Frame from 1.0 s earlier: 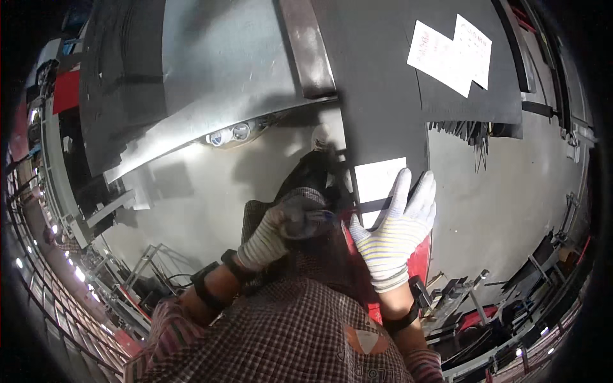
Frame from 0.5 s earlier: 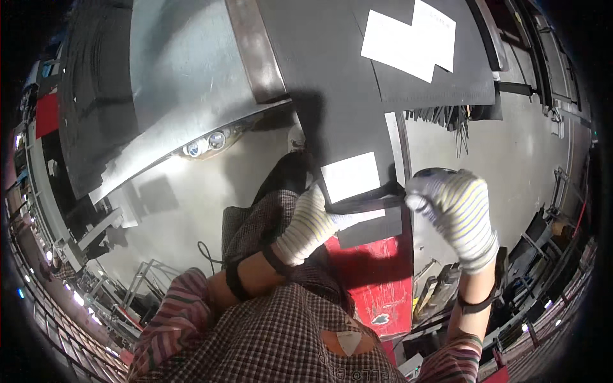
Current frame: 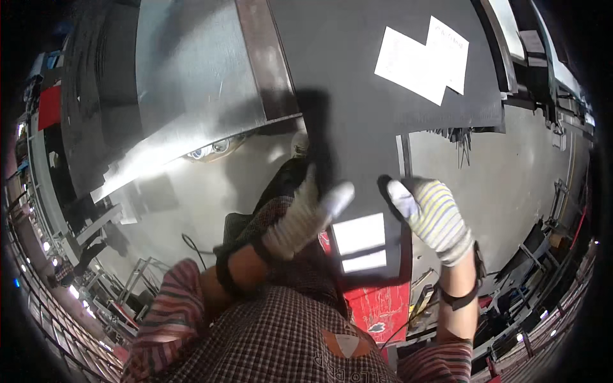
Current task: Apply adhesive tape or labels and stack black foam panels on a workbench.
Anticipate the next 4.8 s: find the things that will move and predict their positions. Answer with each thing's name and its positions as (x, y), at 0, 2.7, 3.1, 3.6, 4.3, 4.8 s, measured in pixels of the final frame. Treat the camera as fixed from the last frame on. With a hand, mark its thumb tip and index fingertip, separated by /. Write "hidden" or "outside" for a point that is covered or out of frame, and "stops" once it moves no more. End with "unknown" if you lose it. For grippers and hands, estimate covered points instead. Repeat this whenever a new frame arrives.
roll of dark adhesive tape: (410, 185) (405, 158) (365, 245) (414, 179) (328, 227) (411, 179)
bundle of black foam strips: (350, 129) (354, 155) (357, 157) (357, 157) (351, 157) (357, 153)
white paper label: (361, 242) (377, 345) hidden hidden hidden hidden
left hand: (354, 209)/(337, 161) (362, 195)/(348, 164) (337, 274)/(326, 256) (339, 186)/(346, 167) (323, 206)/(334, 206) (361, 222)/(353, 175)
right hand: (389, 193)/(413, 194) (380, 167)/(401, 180) (371, 267)/(341, 244) (404, 196)/(420, 178) (323, 261)/(347, 222) (402, 170)/(400, 172)

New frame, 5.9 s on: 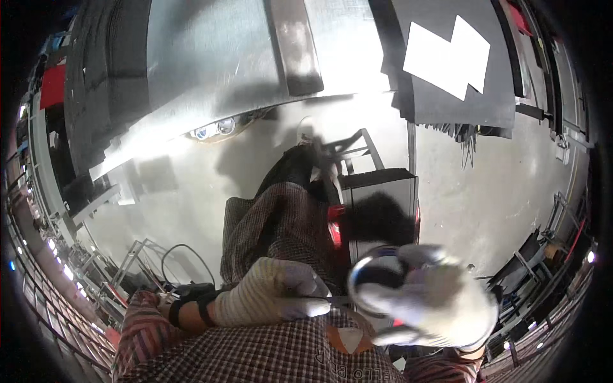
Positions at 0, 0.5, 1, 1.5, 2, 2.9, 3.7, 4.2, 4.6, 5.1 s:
roll of dark adhesive tape: (381, 280) (418, 179) (418, 179) (422, 177) (372, 219) (430, 228) (403, 297) (344, 309) (169, 71) (433, 221)
bundle of black foam strips: (381, 230) (381, 230) (380, 229) (375, 220) (382, 234) (361, 249) (358, 249) (278, 65) outside outside
long rusty brown metal bar: (295, 40) (295, 40) (295, 40) (295, 40) (295, 40) outside outside stops
left hand: (328, 306)/(322, 300) (344, 290)/(340, 287) (310, 207)/(313, 204) (399, 164)/(411, 164) (346, 200)/(361, 188) (359, 78)/(347, 58) (333, 213)/(353, 184) (289, 265)/(288, 253) (204, 140)/(225, 143) (313, 143)/(313, 143)
right hand: (388, 310)/(386, 286) (421, 213)/(446, 178) (349, 222)/(423, 199) (345, 220)/(419, 196) (356, 244)/(394, 206) (427, 219)/(427, 219) (375, 322)/(398, 286) (296, 305)/(345, 269) (169, 94)/(191, 60) (395, 198)/(417, 187)

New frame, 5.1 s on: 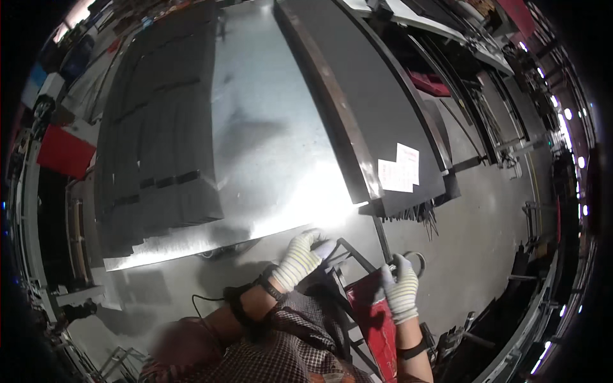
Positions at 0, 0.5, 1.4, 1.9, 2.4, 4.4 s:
roll of dark adhesive tape: (412, 265) (409, 321) (416, 153) (430, 122) (423, 143) hidden
bundle of black foam strips: (350, 101) (350, 101) (350, 101) (350, 101) (352, 132) (377, 177)
white paper label: (394, 176) (399, 180) (401, 178) (403, 168) (435, 328) (435, 328)
white paper label: (408, 163) (408, 163) (397, 167) (422, 135) stops
left hand: (332, 244)/(331, 244) (379, 177)/(377, 161) (388, 170)/(392, 168) (398, 167)/(411, 141) (383, 208)/(377, 204) (375, 242)/(383, 240)
right hand: (385, 266)/(396, 255) (409, 319)/(411, 325) (405, 161)/(401, 158) (423, 139)/(418, 132) (411, 163)/(406, 152) (400, 264)/(399, 235)

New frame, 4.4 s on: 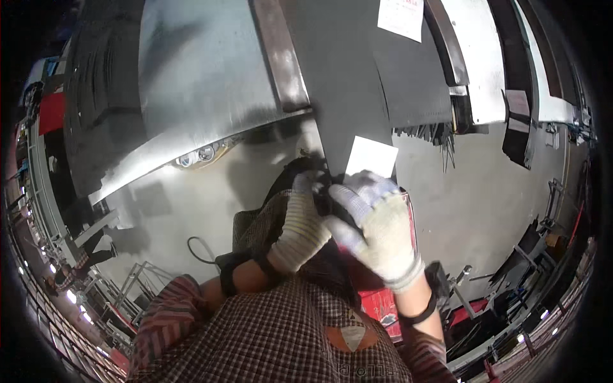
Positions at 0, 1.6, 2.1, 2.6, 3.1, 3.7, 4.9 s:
roll of dark adhesive tape: hidden (421, 197) (327, 207) (394, 217) (408, 162) (381, 244) (353, 210)
bundle of black foam strips: (347, 81) (372, 158) (378, 157) (360, 151) (366, 162) (369, 158) (364, 152)
white paper label: (371, 161) (371, 161) (371, 161) (371, 161) (402, 291) hidden hidden
left hand: (321, 178)/(338, 176) (334, 225)/(338, 212) (328, 206)/(333, 202) (349, 203)/(356, 194) (360, 187)/(346, 155) (352, 268)/(342, 254) (317, 195)/(340, 194)
right hand: (334, 228)/(342, 184) (413, 207)/(417, 199) (353, 228)/(406, 190) (383, 240)/(380, 229) (393, 173)/(399, 177) (379, 267)/(353, 249) (340, 248)/(338, 223)

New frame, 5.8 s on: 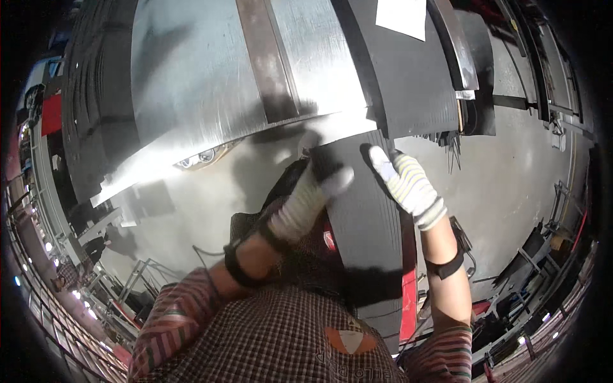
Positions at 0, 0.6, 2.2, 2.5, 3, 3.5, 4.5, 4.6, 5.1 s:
roll of dark adhesive tape: (398, 157) (345, 265) (393, 211) (405, 187) (402, 299) (331, 303) (144, 134) (296, 154) (419, 242)
bundle of black foam strips: (366, 220) (350, 222) (365, 268) (371, 267) (335, 282) (217, 122) (127, 27) stops
long rusty brown metal bar: (264, 53) (264, 53) (264, 53) (264, 53) (264, 53) (264, 53) (264, 53) (264, 53) outside
left hand: (352, 179)/(351, 156) (322, 292)/(314, 283) (378, 193)/(385, 180) (379, 201)/(382, 186) (285, 250)/(317, 209) (285, 271)/(293, 265) (229, 226)/(242, 213) (271, 180)/(282, 168) (312, 72)/(260, 31)
right hand: (372, 174)/(373, 153) (354, 299)/(339, 277) (354, 244)/(353, 233) (402, 186)/(404, 186) (377, 325)/(394, 289) (283, 315)/(321, 286) (134, 176)/(137, 129) (253, 182)/(268, 142) (417, 237)/(417, 242)

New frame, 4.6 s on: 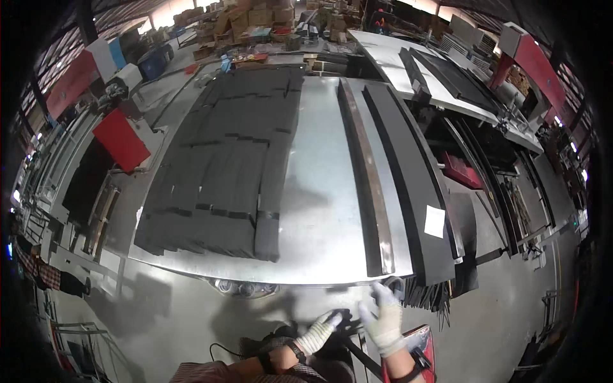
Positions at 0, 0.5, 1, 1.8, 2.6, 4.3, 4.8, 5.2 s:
roll of dark adhesive tape: (391, 290) (422, 375) (463, 247) (458, 269) (459, 297) hidden (426, 317) (434, 322)
bundle of black foam strips: (410, 163) (410, 163) (410, 163) (421, 232) (424, 261) (424, 267) (416, 271) (419, 269)
white paper label: (435, 221) (435, 221) (435, 221) (435, 221) (431, 271) (430, 306) (436, 301) (436, 301)
long rusty brown metal bar: (369, 158) (363, 164) (392, 185) (411, 228) stops
long shiny silver metal bar: (428, 163) (428, 163) (436, 196) (452, 229) stops
left hand: (339, 317)/(342, 312) (381, 255)/(361, 223) (404, 238)/(389, 210) (420, 290)/(414, 287) (419, 277)/(416, 269) (392, 316)/(396, 317) (395, 313)/(404, 313) (424, 331)/(416, 318)
right hand: (362, 304)/(375, 285) (421, 371)/(420, 376) (447, 248)/(451, 244) (435, 275)/(443, 264) (450, 300)/(454, 298) (413, 331)/(441, 298) (422, 339)/(417, 325) (430, 323)/(431, 322)

